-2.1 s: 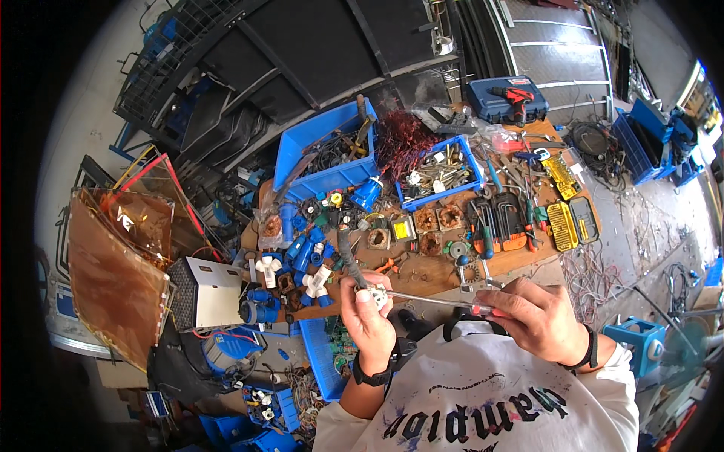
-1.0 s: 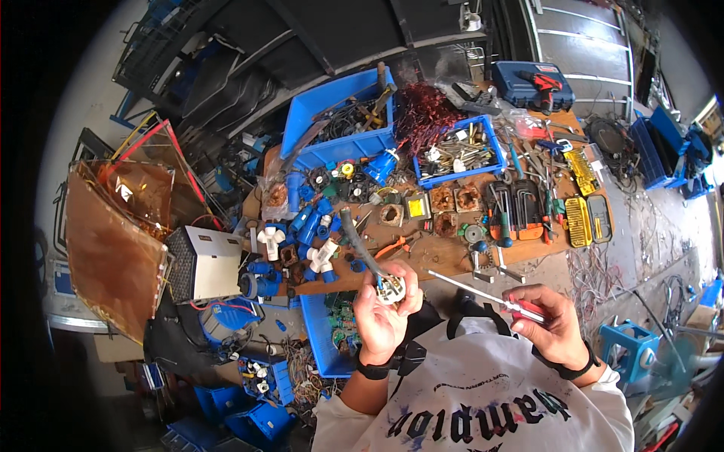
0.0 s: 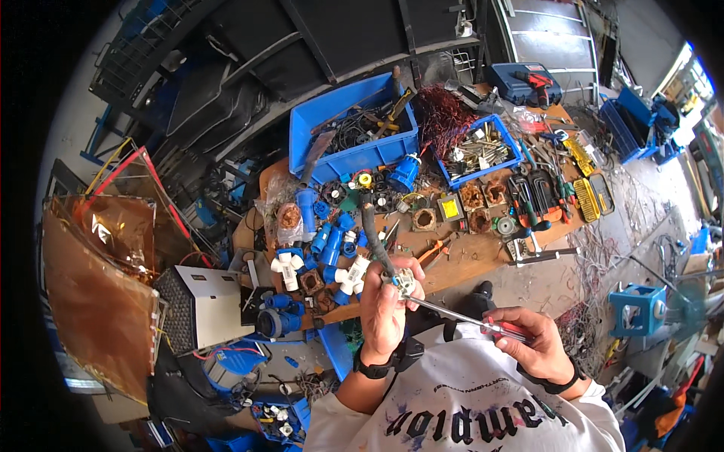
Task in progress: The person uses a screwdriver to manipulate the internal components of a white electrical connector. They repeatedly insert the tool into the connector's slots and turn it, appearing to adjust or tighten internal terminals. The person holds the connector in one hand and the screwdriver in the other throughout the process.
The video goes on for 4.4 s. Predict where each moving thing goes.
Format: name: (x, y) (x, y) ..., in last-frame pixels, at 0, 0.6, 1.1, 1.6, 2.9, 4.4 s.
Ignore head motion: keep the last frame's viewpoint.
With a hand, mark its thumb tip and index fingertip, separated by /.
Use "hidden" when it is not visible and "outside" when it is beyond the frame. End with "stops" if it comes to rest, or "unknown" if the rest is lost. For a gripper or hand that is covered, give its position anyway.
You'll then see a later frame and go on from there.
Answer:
red-handled screwdriver: (475, 322) (457, 322) (462, 317) (462, 322) (450, 339) (452, 342)
white electrical connector: (403, 284) (375, 287) (380, 290) (380, 302) (370, 317) (360, 326)
short dark grey cable: (374, 241) (376, 258) (378, 258) (382, 271) (363, 285) (343, 300)
left hand: (384, 288)/(405, 262) (379, 300)/(381, 269) (394, 304)/(389, 275) (395, 312)/(393, 285) (386, 328)/(380, 299) (374, 336)/(368, 305)
right hand: (497, 345)/(492, 318) (482, 346)/(475, 325) (493, 341)/(485, 317) (495, 344)/(486, 313) (474, 364)/(467, 329) (485, 356)/(488, 333)

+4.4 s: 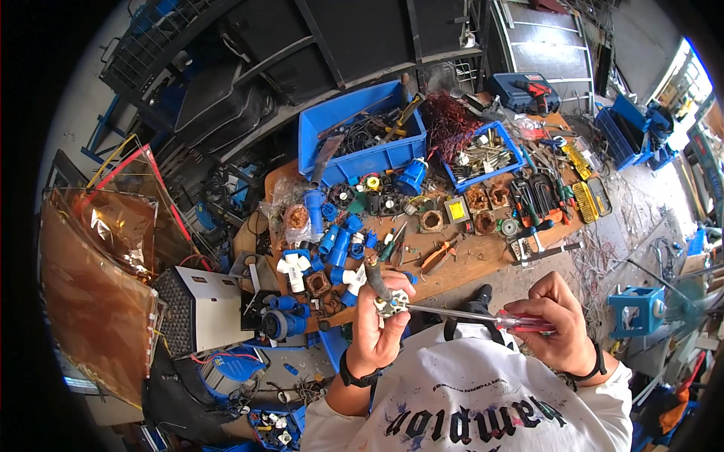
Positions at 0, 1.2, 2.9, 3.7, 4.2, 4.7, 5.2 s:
red-handled screwdriver: (481, 318) (470, 308) (485, 323) (482, 319) (487, 317) (480, 315) (479, 315)
right hand: (512, 330)/(515, 305) (515, 326)/(513, 298) (524, 337)/(529, 317) (516, 338)/(518, 310) (517, 338)/(523, 311) (512, 335)/(507, 309) (511, 331)/(512, 306)

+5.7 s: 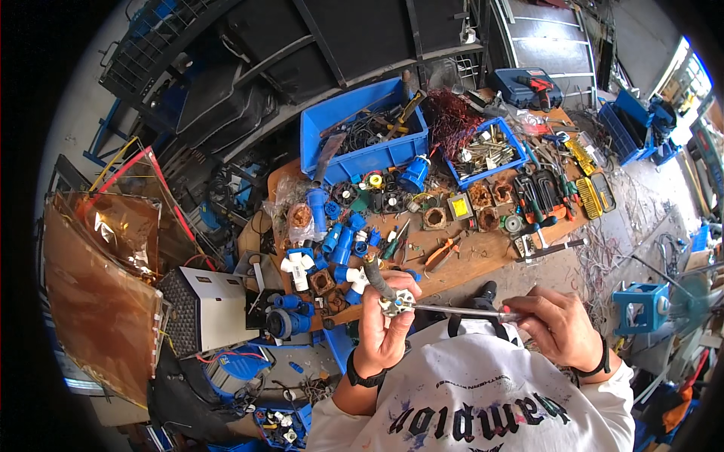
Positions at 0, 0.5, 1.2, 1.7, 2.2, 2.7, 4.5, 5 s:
red-handled screwdriver: (482, 313) (485, 313) (487, 304) (484, 302) (483, 306) (486, 311) (485, 299) (508, 272)
white electrical connector: (397, 303) (400, 303) (401, 298) (399, 297) (400, 296) (398, 298) (398, 295) (414, 283)
short dark grey cable: (377, 278) (383, 276) (382, 274) (377, 273) (380, 268) (378, 272) (375, 265) (386, 237)
left hand: (413, 315)/(406, 281) (417, 315)/(409, 282) (415, 310)/(407, 278) (414, 309)/(406, 275) (417, 307)/(407, 275) (414, 309)/(404, 277) (410, 305)/(404, 273) (427, 301)/(423, 262)
right hand: (514, 334)/(513, 303) (516, 330)/(517, 306) (525, 312)/(526, 290) (524, 317)/(521, 292) (520, 327)/(517, 301) (518, 332)/(514, 303) (517, 314)/(518, 291) (520, 302)/(522, 290)

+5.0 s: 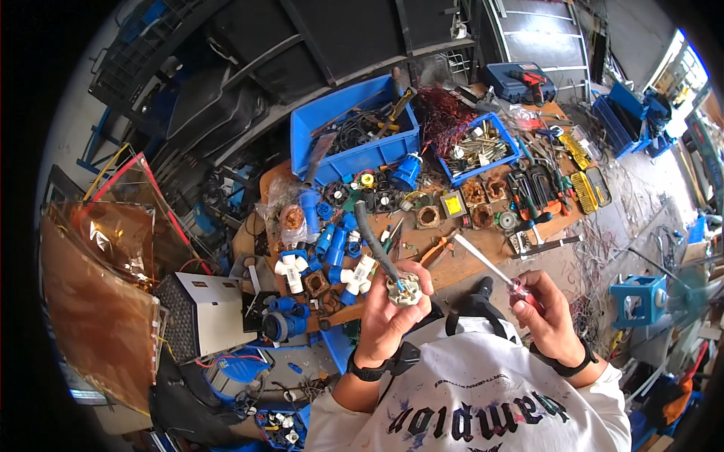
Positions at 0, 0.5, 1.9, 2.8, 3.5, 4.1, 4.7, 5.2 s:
red-handled screwdriver: (501, 275) (536, 243) (594, 178) (601, 179) (596, 202) (608, 195) (608, 189) (595, 196)
white electrical connector: (404, 289) (489, 313) (570, 252) (570, 239) (568, 260) (569, 265) (572, 262) (558, 273)
short dark grey cable: (374, 243) (494, 254) (590, 211) (595, 208) (591, 229) (595, 230) (597, 223) (586, 230)
left hand: (418, 308)/(413, 267) (497, 333)/(507, 296) (589, 250)/(578, 242) (588, 236)/(579, 230) (585, 259)/(578, 259) (586, 261)/(578, 260) (588, 255)/(581, 255) (576, 266)/(568, 268)
right hand: (514, 305)/(516, 292) (523, 300)/(521, 284) (599, 220)/(589, 219) (600, 208)/(590, 209) (595, 234)/(595, 241) (607, 228)/(600, 230) (606, 217)/(602, 224) (595, 231)/(590, 228)

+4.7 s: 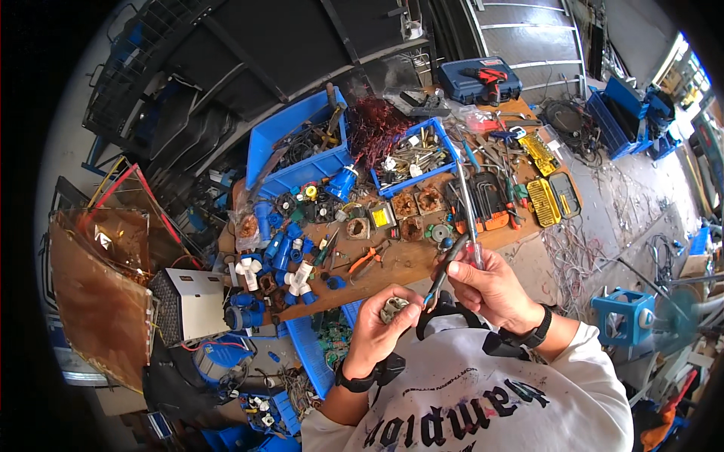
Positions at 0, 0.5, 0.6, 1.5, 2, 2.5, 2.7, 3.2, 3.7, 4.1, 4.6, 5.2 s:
red-handled screwdriver: (471, 226) (443, 235) (442, 237) (471, 338) (486, 388) (419, 319) (396, 289) (382, 257) (374, 277) (381, 283) (377, 284) (379, 292)
white electrical connector: (394, 310) (384, 317) (374, 311) (304, 303) (287, 294) (297, 297) (307, 294) (334, 305) (349, 317) (361, 318) (363, 325) (365, 326)
short dark grey cable: (443, 269) (429, 275) (409, 268) (452, 335) hidden hidden hidden hidden hidden hidden hidden hidden
left hand: (417, 306)/(419, 303) (410, 313)/(405, 313) (399, 310)/(396, 312) (317, 305)/(318, 305) (294, 293)/(296, 296) (300, 307)/(308, 282) (312, 310)/(314, 276) (350, 317)/(328, 284) (361, 318)/(330, 297) (369, 317)/(345, 302) (360, 321)/(347, 310) (372, 321)/(351, 311)
right hand: (452, 264)/(454, 270) (426, 281)/(432, 274) (420, 286)/(420, 275) (438, 345)/(439, 346) (487, 380)/(486, 374) (392, 339)/(389, 338) (368, 320)/(367, 318) (372, 312)/(373, 303) (373, 337)/(370, 306) (384, 336)/(380, 305) stops

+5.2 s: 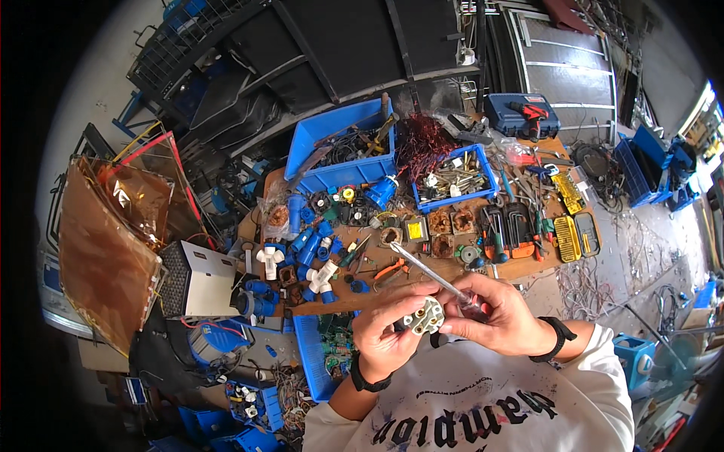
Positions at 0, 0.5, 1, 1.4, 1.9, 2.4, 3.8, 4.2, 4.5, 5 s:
red-handled screwdriver: (445, 285) (446, 282) (447, 274) (451, 257) (437, 263) (441, 270) (482, 272) (485, 263) (487, 266) (491, 269)
white electrical connector: (425, 316) (427, 316) (427, 320) (388, 283) (405, 279) (411, 279) (426, 303) (430, 306) stops
left hand: (430, 314)/(419, 299) (437, 317)/(420, 294) (436, 318)/(422, 298) (399, 290)/(398, 259) (376, 270)/(406, 258) (395, 278)/(413, 259) (439, 314)/(432, 280) (444, 314)/(435, 283) (448, 319)/(436, 287) (446, 322)/(435, 290)
right hand: (442, 330)/(441, 301) (445, 328)/(445, 301) (449, 324)/(442, 308) (447, 303)/(443, 290) (436, 301)/(444, 281) (438, 300)/(461, 296) (446, 311)/(452, 299) stops

